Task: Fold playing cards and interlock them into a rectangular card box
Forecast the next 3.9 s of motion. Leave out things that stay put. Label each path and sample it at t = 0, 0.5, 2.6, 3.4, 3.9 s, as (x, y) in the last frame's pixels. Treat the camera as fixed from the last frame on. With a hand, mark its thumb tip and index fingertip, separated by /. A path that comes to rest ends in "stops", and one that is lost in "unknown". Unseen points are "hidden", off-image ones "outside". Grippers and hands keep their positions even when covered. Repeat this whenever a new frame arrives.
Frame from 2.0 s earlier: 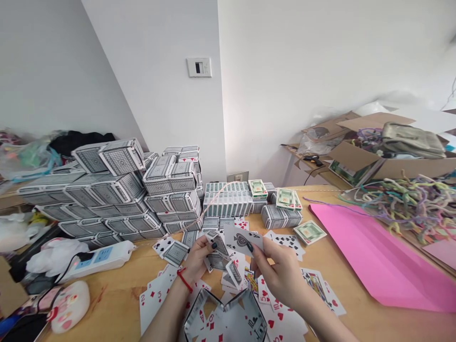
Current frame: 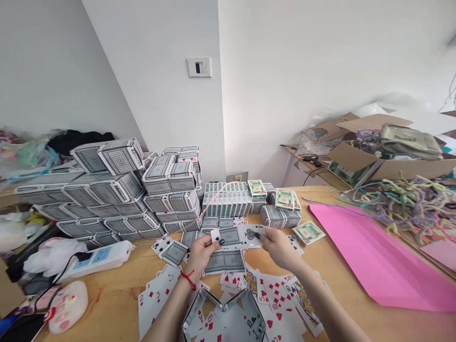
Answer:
ace of spades card: (250, 236) (250, 236) (237, 243) stops
left hand: (223, 243)/(222, 243) (223, 243)/(223, 243) (227, 245)/(222, 251) (228, 248)/(217, 254) (230, 248)/(228, 249)
right hand: (262, 238)/(267, 245) (259, 237)/(263, 243) (244, 243)/(243, 252) (245, 245)/(246, 253) (239, 239)/(247, 250)

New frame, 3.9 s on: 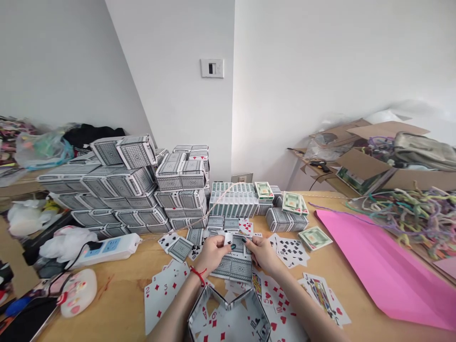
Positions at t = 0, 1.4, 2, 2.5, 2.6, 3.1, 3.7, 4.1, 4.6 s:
interlocked folded card piece: (234, 259) (245, 248) (247, 256) (246, 259) (245, 259) (245, 255) (242, 252) (240, 252) (238, 243)
left hand: (235, 247)/(234, 249) (233, 260)/(229, 221) (232, 266)/(234, 240) (228, 268)/(230, 244) (227, 268)/(230, 244) (229, 265)/(229, 241) (230, 262)/(228, 238) (231, 262)/(227, 237) (228, 252)/(221, 232)
right hand: (244, 239)/(252, 251) (257, 237)/(254, 236) (253, 240)/(252, 236) (251, 242)/(250, 240) (250, 243)/(249, 240) (253, 245)/(252, 231) (252, 241)/(248, 230) (248, 243)/(247, 227) (261, 235)/(257, 230)

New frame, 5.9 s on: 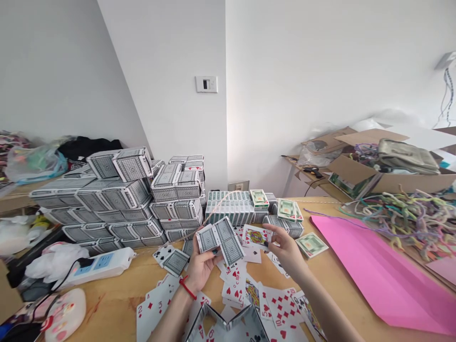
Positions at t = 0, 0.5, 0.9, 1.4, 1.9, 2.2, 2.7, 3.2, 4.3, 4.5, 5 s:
queen of hearts card: (256, 237) (256, 237) (254, 238) (250, 245) (251, 247) (253, 244) (254, 250) (255, 257) (252, 254) (252, 252) (244, 259)
right hand: (271, 245)/(263, 227) (271, 244)/(263, 228) (268, 242)/(263, 228) (266, 245)/(261, 233) (266, 250)/(260, 239) (269, 247)/(264, 235) (267, 250)/(259, 240) (269, 252)/(258, 245) (255, 250)/(256, 248) (256, 245)/(262, 250) (249, 254)/(251, 256)

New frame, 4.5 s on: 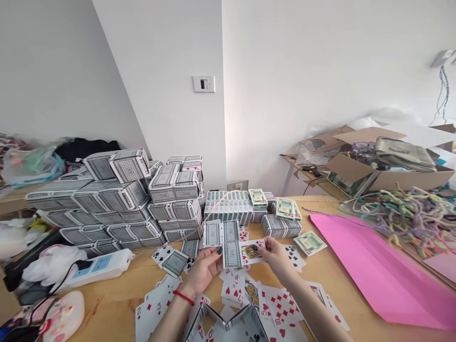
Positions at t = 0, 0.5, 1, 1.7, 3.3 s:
interlocked folded card piece: (224, 240) (221, 242) (222, 243) (229, 243) (231, 248)
queen of hearts card: (252, 252) (243, 258) (240, 259) (246, 258) (245, 262)
left hand: (222, 254)/(223, 249) (226, 254)/(229, 251) (223, 257)/(222, 252) (228, 258)/(233, 252) unknown
right hand: (255, 245)/(261, 249) (248, 253)/(250, 256) (242, 258)/(243, 259) (250, 252)/(249, 257) (248, 253)/(247, 258)

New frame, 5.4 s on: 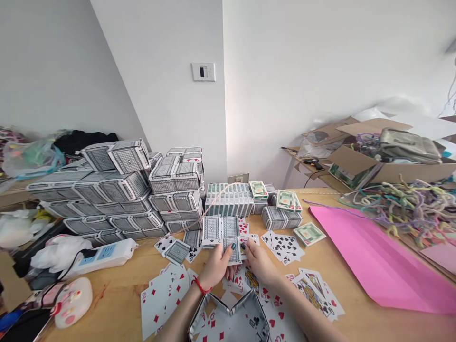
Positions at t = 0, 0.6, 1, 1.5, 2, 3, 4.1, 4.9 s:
interlocked folded card piece: (223, 236) (222, 234) (226, 237) (229, 237) (227, 236) (237, 246) (215, 243) (213, 245)
queen of hearts card: hidden (242, 245) (239, 252) (239, 255) (238, 251) hidden hidden hidden
left hand: (234, 246)/(230, 255) (233, 244)/(229, 251) (236, 250)/(231, 257) (236, 248)/(232, 258) (236, 250)/(229, 258) (222, 238)/(231, 235) (212, 238)/(211, 227) (210, 237)/(208, 225)

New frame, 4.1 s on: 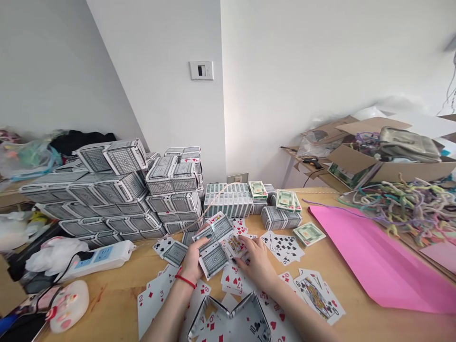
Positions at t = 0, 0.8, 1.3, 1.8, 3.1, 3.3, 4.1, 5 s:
interlocked folded card piece: (214, 244) (212, 246) hidden hidden (212, 243) (213, 244) (220, 245) (229, 251)
diamond face card: (234, 245) (241, 242) (241, 238) (235, 243) (238, 245) (240, 242) (244, 239) (249, 243)
right hand: (240, 259)/(238, 239) (254, 240)/(258, 245) (256, 242)/(256, 247) (250, 254)/(249, 258) (250, 245)/(248, 243) (252, 243)/(252, 250) (255, 241)/(256, 248) (253, 246)/(258, 252)

